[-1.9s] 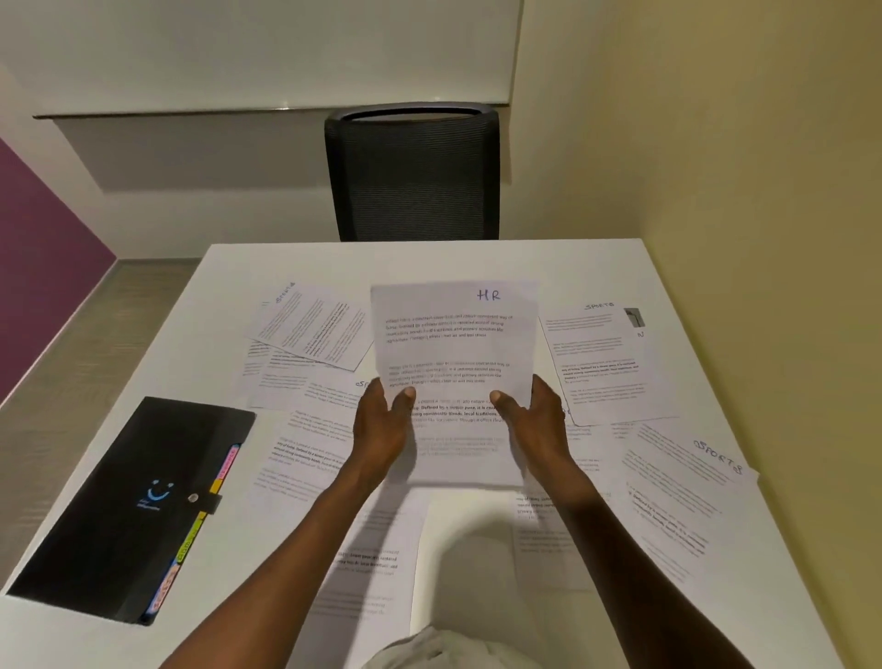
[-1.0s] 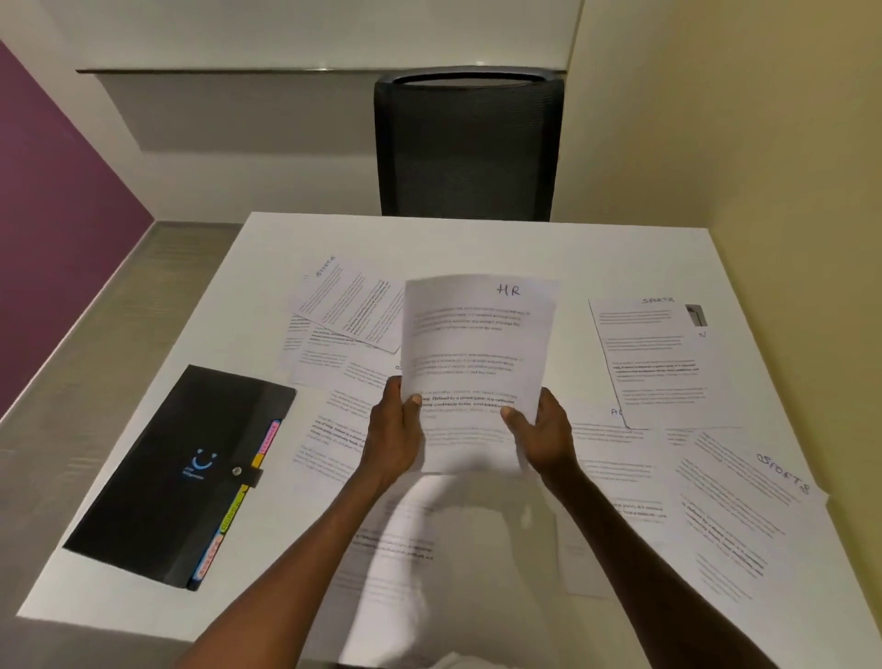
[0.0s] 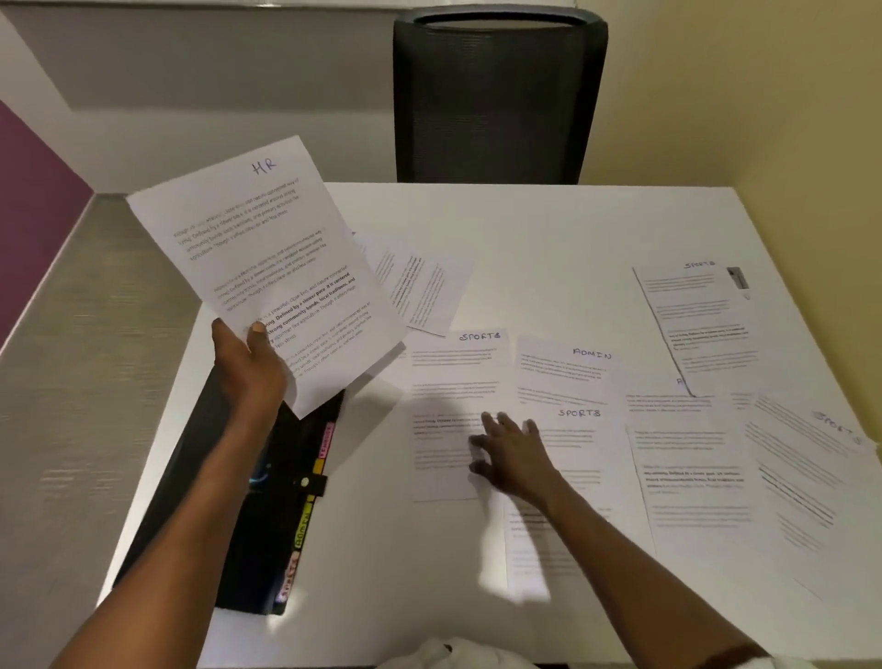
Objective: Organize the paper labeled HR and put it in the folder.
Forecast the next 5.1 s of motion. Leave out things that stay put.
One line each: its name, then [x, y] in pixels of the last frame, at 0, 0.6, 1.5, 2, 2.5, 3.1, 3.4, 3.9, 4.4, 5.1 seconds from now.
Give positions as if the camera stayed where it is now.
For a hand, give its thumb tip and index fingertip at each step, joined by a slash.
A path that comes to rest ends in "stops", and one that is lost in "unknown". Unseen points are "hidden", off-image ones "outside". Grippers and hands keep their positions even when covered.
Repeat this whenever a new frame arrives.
stack of HR papers: [271, 273] [230, 307] [258, 301] [270, 289] [250, 294] [225, 320] [244, 314] [337, 348] [486, 385] [613, 382]
sheet labeled HR: [361, 342] [361, 342] [361, 342] [361, 342] [369, 270] [350, 284] [324, 242] [359, 345] [506, 385] hidden
sheet labeled SPORTS: [416, 286] [387, 278] [444, 263] [557, 280] [591, 291] stops
sheet labeled ADMIN: [411, 351] [411, 351] [411, 351] [411, 351] [459, 296] [444, 300] stops
left hand: [253, 327]/[225, 308] [194, 338]/[184, 323] [226, 329]/[217, 320] [239, 317]/[234, 312] [221, 320]/[214, 310] [182, 342]/[180, 339] [198, 332]/[201, 330] [312, 384]/[327, 377] [455, 389]/[456, 386] [556, 396]/[542, 375]
right hand: [477, 466]/[481, 444] [400, 351]/[416, 329] [463, 305]/[472, 311] [501, 302]/[504, 312] [351, 313]/[369, 292] [357, 266]/[361, 276] [330, 234]/[330, 241] [309, 408]/[328, 399] [541, 346]/[547, 351] [671, 391]/[674, 366]

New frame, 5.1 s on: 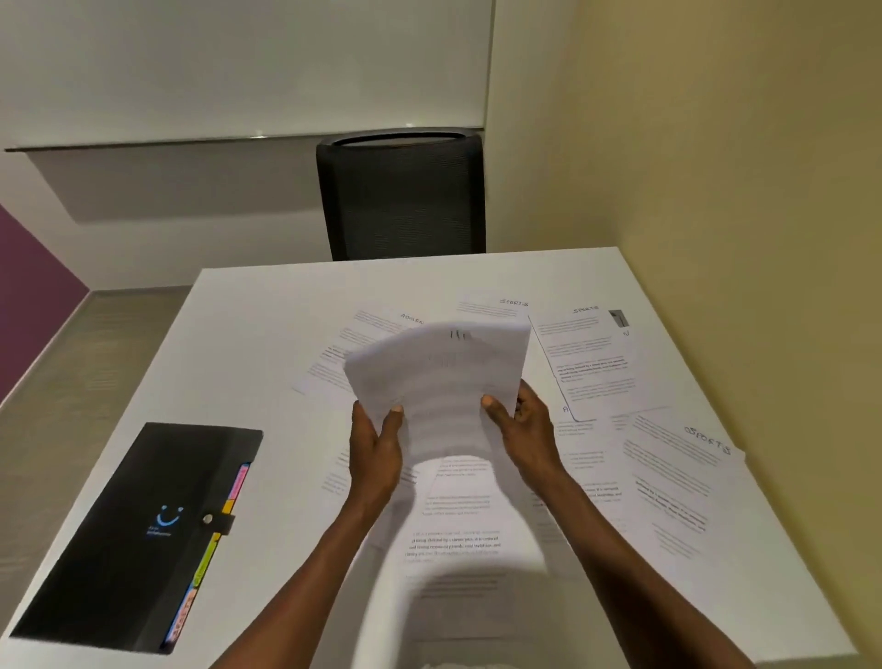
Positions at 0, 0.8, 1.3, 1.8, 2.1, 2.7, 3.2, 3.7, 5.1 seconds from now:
stack of HR papers: [441, 393] [451, 420] [454, 393] [452, 443] [459, 447] [366, 441] [332, 470] [355, 498] [326, 490]
black expanding folder: [145, 531] [145, 531] [145, 531] [145, 531] [145, 531] [145, 531] [145, 531] [147, 529] [117, 522]
left hand: [395, 408]/[385, 392] [406, 405]/[409, 394] [413, 407]/[397, 387] [411, 469]/[396, 451] [411, 472]/[406, 460] [318, 455]/[318, 444] [154, 522]/[159, 528] [234, 513]/[187, 506] [178, 455]/[174, 423]
right hand: [483, 396]/[491, 377] [496, 406]/[501, 386] [494, 405]/[501, 384] [482, 468]/[487, 443] [482, 478]/[488, 454] [394, 445]/[409, 419] [346, 485]/[365, 466] [369, 517]/[386, 493] [339, 501]/[367, 479]

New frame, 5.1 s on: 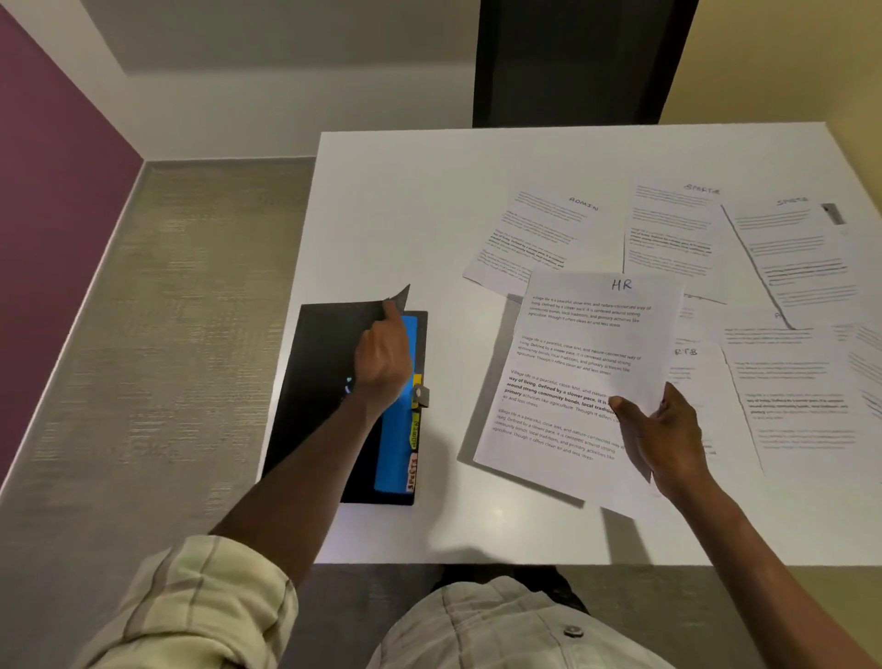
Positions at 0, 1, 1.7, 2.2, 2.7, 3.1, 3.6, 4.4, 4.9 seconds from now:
stack of HR papers: [582, 386] [459, 334] [425, 290] [475, 295] [432, 283] [382, 332] [364, 335] [332, 341] [354, 354]
black expanding folder: [345, 403] [356, 385] [353, 387] [356, 386] [360, 382] [347, 382] [341, 378] [346, 369] [349, 376]
left hand: [396, 341]/[387, 307] [346, 302]/[334, 275] [353, 303]/[343, 283] [361, 305]/[350, 282] [354, 302]/[335, 271] [346, 295]/[310, 257] [329, 286]/[290, 253] [314, 292]/[281, 254] [336, 297]/[310, 263]
right hand: [611, 399]/[630, 379] [502, 325]/[506, 318] [471, 286]/[471, 281] [515, 289]/[512, 279] [483, 289]/[490, 278] [403, 325]/[414, 311] [377, 328]/[391, 307] [340, 357]/[345, 352] [378, 338]/[385, 333]

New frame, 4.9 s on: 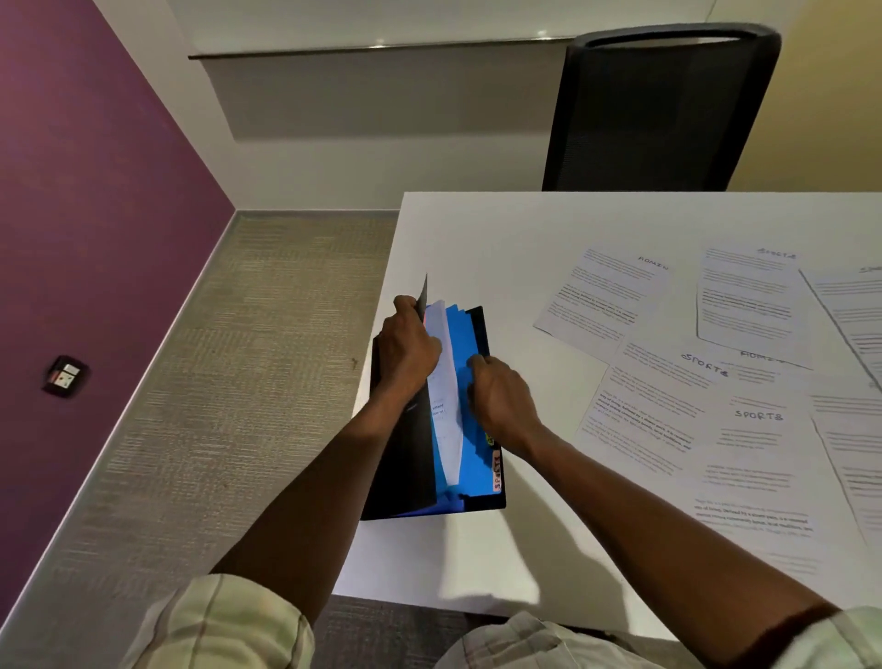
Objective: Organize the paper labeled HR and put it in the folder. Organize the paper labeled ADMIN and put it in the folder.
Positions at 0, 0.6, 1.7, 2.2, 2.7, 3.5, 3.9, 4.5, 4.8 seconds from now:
sheet labeled SPORTS: [755, 490] [755, 490] [755, 490] [755, 490] [755, 490] [691, 498] [691, 501] [686, 508] [685, 527]
sheet labeled ADMIN: [765, 379] [765, 379] [765, 379] [765, 379] [765, 379] [699, 379] [691, 378] [828, 359] [874, 350]
left hand: [431, 339]/[410, 308] [477, 397]/[472, 382] [544, 399]/[543, 397] [641, 415]/[636, 411] [696, 487]/[660, 451] [655, 472]/[646, 414] [647, 466]/[644, 412] [656, 466]/[638, 420] [803, 337]/[731, 348]
right hand: [468, 379]/[474, 376] [561, 433]/[558, 431] [694, 440]/[692, 445] [811, 464]/[793, 458] [766, 496]/[780, 458] [724, 381]/[739, 348] [702, 391]/[710, 372] [881, 312]/outside outside

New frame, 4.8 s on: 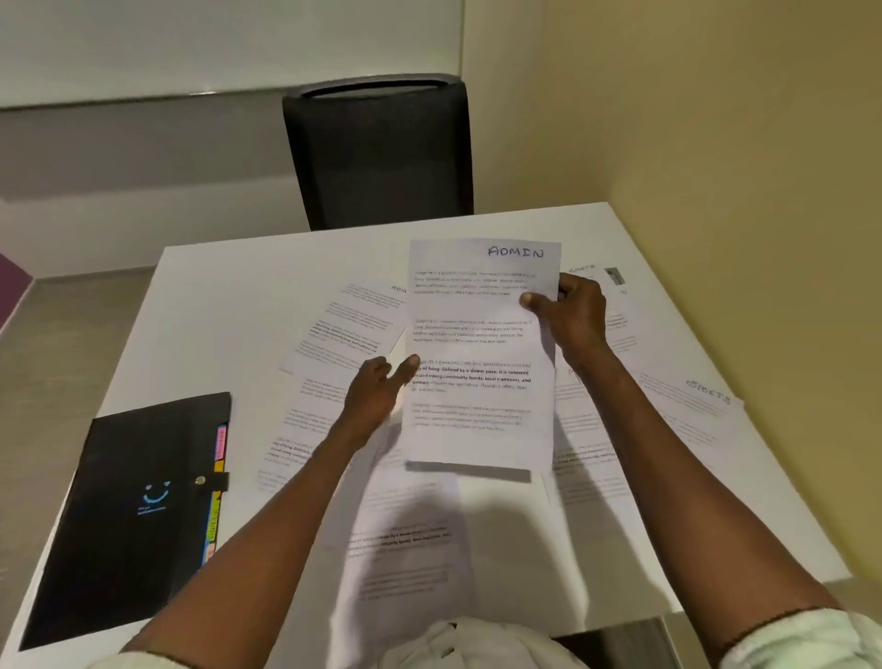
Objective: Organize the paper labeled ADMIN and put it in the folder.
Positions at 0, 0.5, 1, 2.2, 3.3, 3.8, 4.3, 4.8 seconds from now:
sheet labeled ADMIN: [481, 356] [453, 385] [423, 391] [534, 396] [402, 422] [384, 411] [436, 408] [503, 387]
sheet labeled ADMIN: [593, 455] [593, 455] [578, 432] [583, 506] [538, 455] [556, 407] [530, 387] [536, 384]
sheet labeled SPORTS: [689, 414] [689, 414] [689, 414] [655, 441] [671, 431] stops
left hand: [420, 355]/[401, 370] [417, 360]/[422, 358] [389, 376]/[394, 369] [493, 382]/[493, 379] [359, 419]/[359, 411] [343, 415]/[336, 406] [453, 390]/[459, 385] [466, 379]/[470, 374]
right hand: [524, 298]/[531, 282] [535, 325]/[530, 334] [545, 456]/[557, 466] [642, 451]/[664, 444] [540, 460]/[566, 431] [559, 406]/[563, 393] [525, 373]/[533, 362] [524, 386]/[527, 352]

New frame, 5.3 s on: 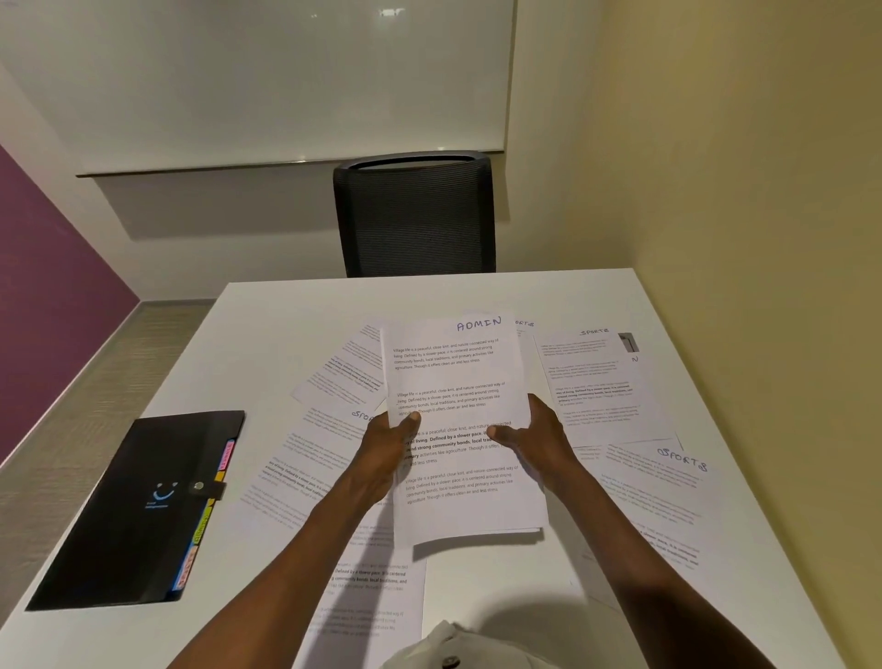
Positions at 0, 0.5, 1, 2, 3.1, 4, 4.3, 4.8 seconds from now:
sheet labeled ADMIN: [455, 433] [464, 404] [484, 426] [415, 396] [462, 386] [468, 388] [462, 383] [455, 382]
sheet labeled ADMIN: [462, 430] [467, 403] [487, 414] [421, 381] [473, 369] [479, 371] [474, 366] [466, 368]
sheet labeled SPORTS: [590, 386] [590, 386] [590, 386] [585, 380] [556, 383] stops
sheet labeled ADMIN: [645, 386] [645, 386] [645, 386] [645, 386] [624, 406] [609, 397] [604, 379] [645, 296]
left hand: [422, 419]/[432, 416] [435, 419]/[434, 406] [458, 445]/[443, 429] [394, 401]/[389, 404] [444, 389]/[440, 387] [449, 388]/[442, 388] [443, 384]/[436, 382] [432, 380]/[427, 376]
right hand: [483, 434]/[495, 402] [506, 416]/[509, 397] [516, 434]/[523, 414] [512, 419]/[531, 401] [615, 426]/[667, 435] [623, 423]/[650, 426] [607, 400]/[641, 392] [645, 335]/[661, 324]

